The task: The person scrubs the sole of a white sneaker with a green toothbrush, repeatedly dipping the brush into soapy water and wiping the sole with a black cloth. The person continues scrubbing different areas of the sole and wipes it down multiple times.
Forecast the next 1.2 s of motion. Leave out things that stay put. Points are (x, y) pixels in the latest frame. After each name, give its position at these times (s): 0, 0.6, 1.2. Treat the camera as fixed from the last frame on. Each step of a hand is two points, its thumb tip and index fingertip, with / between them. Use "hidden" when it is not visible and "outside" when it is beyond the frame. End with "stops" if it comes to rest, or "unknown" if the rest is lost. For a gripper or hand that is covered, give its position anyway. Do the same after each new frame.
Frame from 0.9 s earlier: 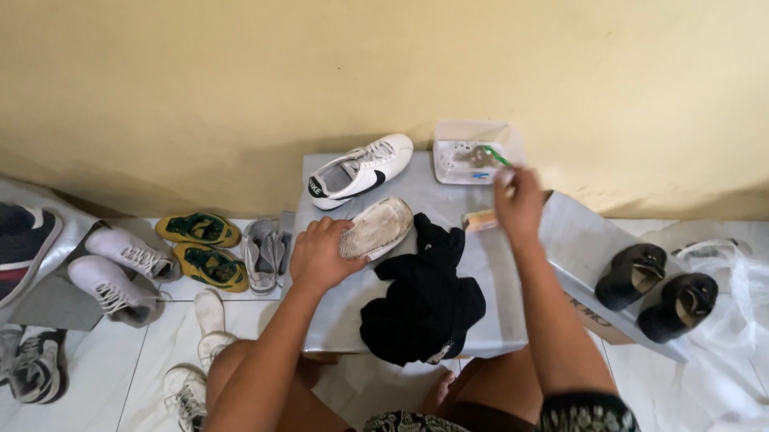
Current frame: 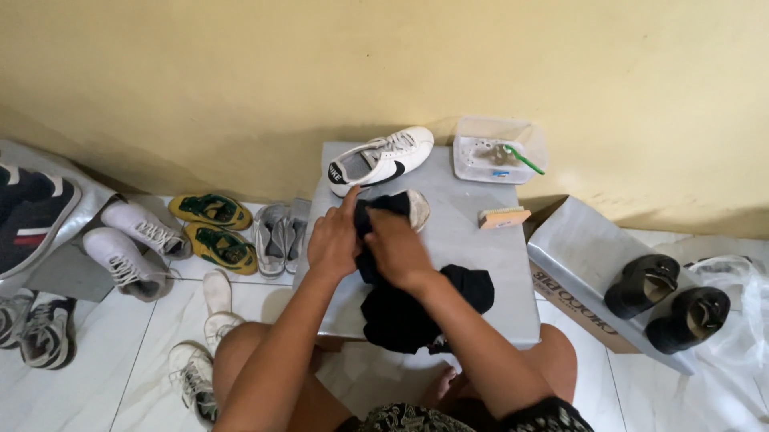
right hand: (366, 232)/(364, 214) (384, 221)/(384, 207) (363, 239)/(356, 222)

